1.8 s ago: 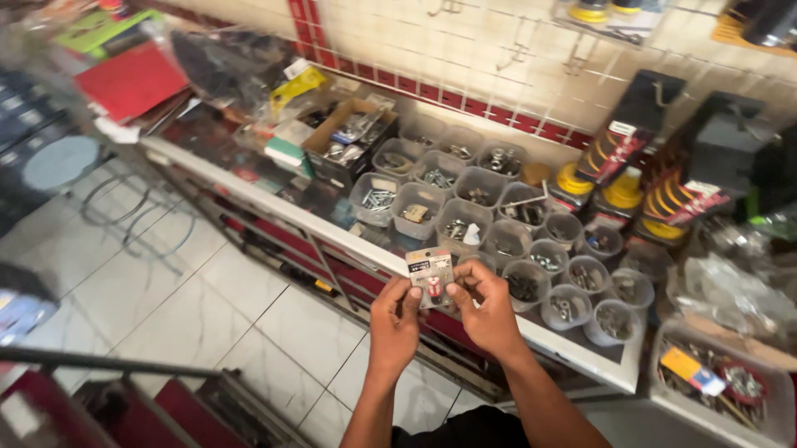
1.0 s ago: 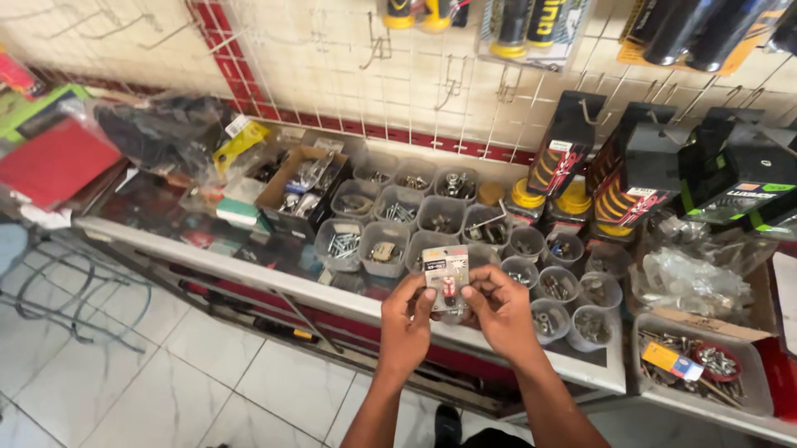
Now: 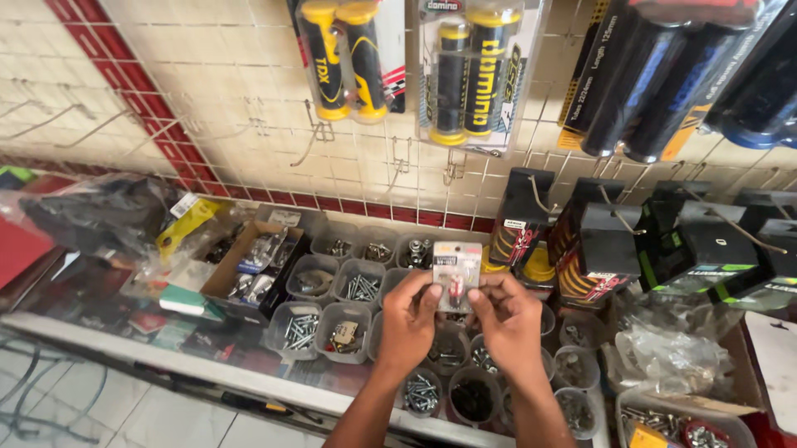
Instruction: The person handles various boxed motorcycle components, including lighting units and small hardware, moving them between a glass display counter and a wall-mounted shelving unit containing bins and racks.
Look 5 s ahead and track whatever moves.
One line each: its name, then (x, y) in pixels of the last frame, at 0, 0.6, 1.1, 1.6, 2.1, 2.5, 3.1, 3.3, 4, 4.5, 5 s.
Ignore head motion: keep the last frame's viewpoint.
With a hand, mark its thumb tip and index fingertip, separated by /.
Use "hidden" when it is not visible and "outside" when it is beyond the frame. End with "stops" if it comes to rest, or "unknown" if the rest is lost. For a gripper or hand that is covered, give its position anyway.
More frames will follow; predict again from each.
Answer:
small white bulb blister pack: (456, 275) (431, 189) (430, 201) (438, 189) (436, 182) (433, 181) (434, 177) (431, 177) (444, 186) (444, 186) hidden
left hand: (440, 285)/(448, 279) (409, 201)/(422, 193) (412, 208)/(422, 203) (422, 195)/(422, 194) (422, 184)/(420, 184) (415, 196)/(405, 179) (425, 173)/(424, 160) (423, 184)/(419, 161) (406, 303)/(402, 280) (385, 366)/(373, 339) outside
right hand: (470, 293)/(470, 285) (443, 211)/(446, 204) (439, 215)/(440, 210) (445, 204)/(446, 200) (430, 212)/(449, 175) (423, 214)/(434, 172) (431, 223)/(437, 179) (429, 231)/(436, 187) (423, 318)/(423, 290) (401, 366)/(393, 337) outside

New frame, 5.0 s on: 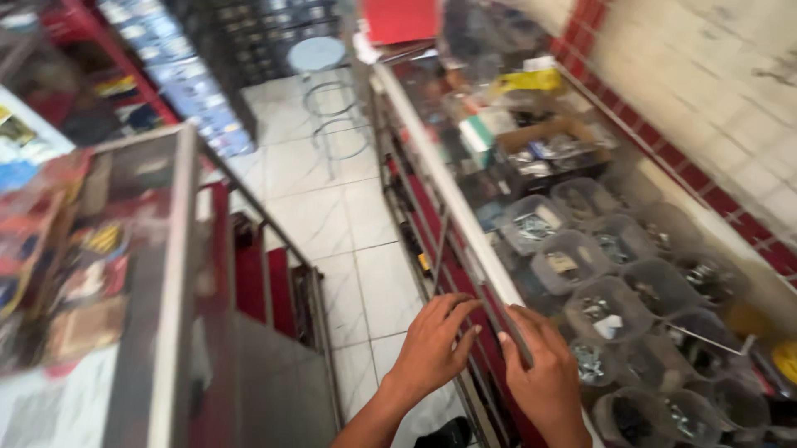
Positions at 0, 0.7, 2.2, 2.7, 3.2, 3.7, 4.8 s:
left hand: (477, 331)/(478, 303) outside outside outside outside outside outside
right hand: (504, 334)/(509, 305) outside outside outside outside outside outside

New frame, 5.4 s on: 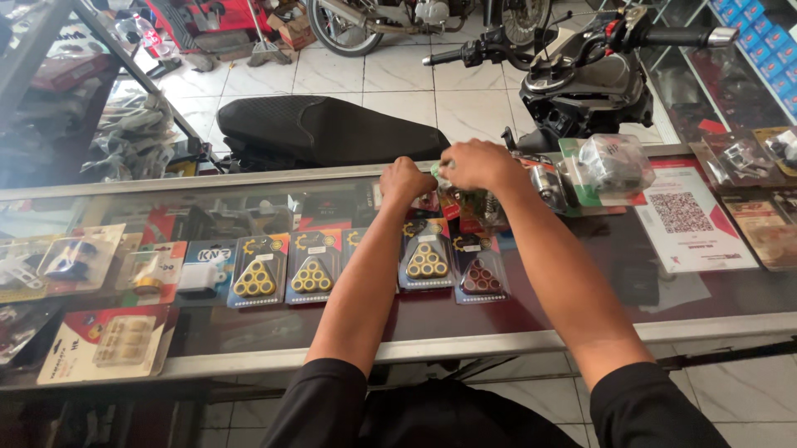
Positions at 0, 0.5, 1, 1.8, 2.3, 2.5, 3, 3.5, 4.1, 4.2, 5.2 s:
small red bulb blister pack: (426, 199) (414, 197) (417, 187) (569, 297) outside outside outside outside hidden hidden hidden
dark green LED headlight pack: (479, 205) (477, 208) (487, 218) (523, 205) (523, 205) (523, 205) (523, 205) (523, 205) hidden hidden hidden
light green and red bulb pack: (446, 189) (449, 195) (459, 198) (480, 189) (480, 189) (480, 189) (480, 189) hidden hidden hidden hidden
left hand: (430, 185)/(409, 171) (417, 181)/(393, 168) (426, 174)/(404, 155) (554, 305)/(547, 254) (642, 418)/(635, 422) outside outside outside outside outside outside
right hand: (442, 176)/(445, 165) (449, 181)/(447, 170) (454, 169)/(459, 151) (570, 310)/(586, 285) outside/(727, 437) outside outside outside outside outside outside

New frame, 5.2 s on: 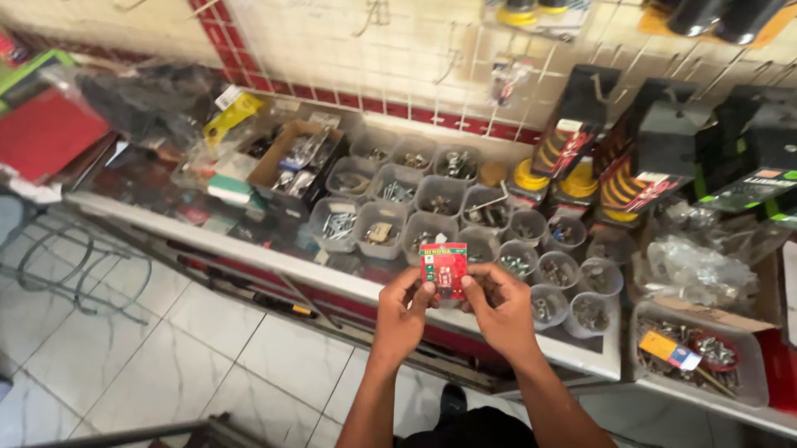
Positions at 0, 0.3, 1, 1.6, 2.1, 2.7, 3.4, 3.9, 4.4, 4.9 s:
small red bulb blister pack: (443, 270) (499, 225) (539, 143) (503, 135) (483, 134) (501, 71) (500, 52) (498, 66) (511, 53) (505, 52)
left hand: (435, 283)/(440, 277) (478, 228)/(474, 209) (524, 120)/(521, 116) (496, 119)/(494, 119) (472, 118)/(478, 120) (501, 54)/(501, 56) (502, 20)/(504, 27) (501, 41)/(501, 42) (502, 41)/(501, 34) (488, 54)/(485, 41)
right hand: (465, 279)/(460, 273) (517, 235)/(514, 232) (555, 147)/(554, 146) (518, 133)/(520, 137) (501, 121)/(497, 120) (521, 67)/(519, 65) (523, 36)/(519, 33) (519, 54)/(515, 45) (504, 62)/(536, 23) (499, 76)/(539, 35)

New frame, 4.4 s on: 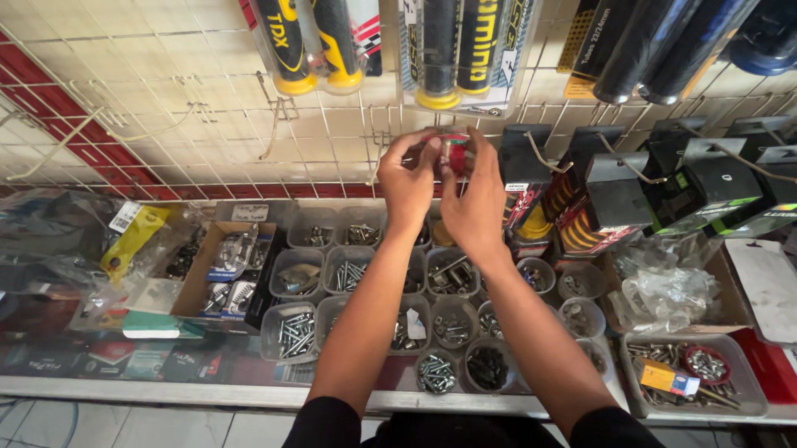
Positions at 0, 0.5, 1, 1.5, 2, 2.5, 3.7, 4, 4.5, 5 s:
left hand: (437, 140)/(434, 132) (427, 160)/(420, 146) (428, 244)/(415, 215) (396, 367)/(376, 342) outside outside outside unknown
right hand: (448, 167)/(473, 126) (446, 180)/(478, 135) (448, 262)/(460, 218) (419, 371)/(407, 334) outside/(408, 427) outside outside unknown

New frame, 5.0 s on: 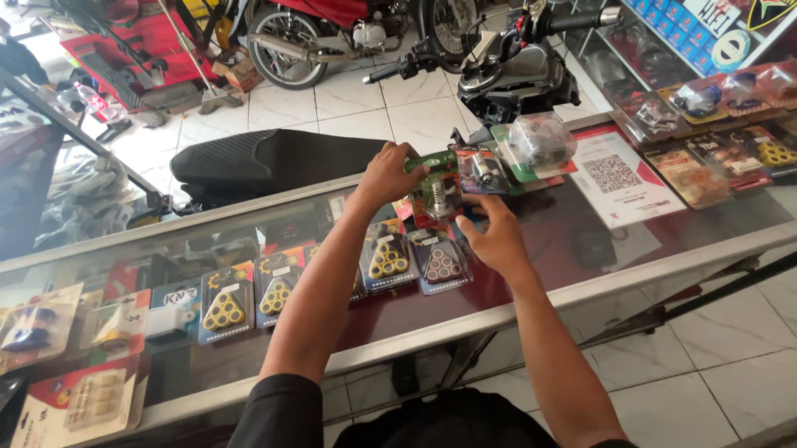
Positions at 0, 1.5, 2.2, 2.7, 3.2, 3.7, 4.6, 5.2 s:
dark green LED headlight pack: (435, 187) (422, 192) (429, 187) (462, 182) (489, 206) (497, 278) (691, 434) outside
light green and red bulb pack: hidden (395, 190) (395, 193) (402, 190) (398, 172) (405, 196) (405, 196) hidden
black and blue bulb blister pack: (482, 171) (462, 170) (460, 161) (464, 171) (467, 180) stops
left hand: (425, 168)/(412, 158) (408, 173)/(403, 180) (414, 193)/(406, 179) (408, 205)/(409, 177) (429, 214)/(426, 175) (483, 299)/(471, 253) (627, 416)/(640, 376) outside
right hand: (460, 220)/(466, 197) (455, 183)/(457, 168) (452, 173)/(451, 172) (491, 166)/(490, 165) (525, 194)/(521, 192) (539, 264)/(533, 260) outside/(743, 435) outside

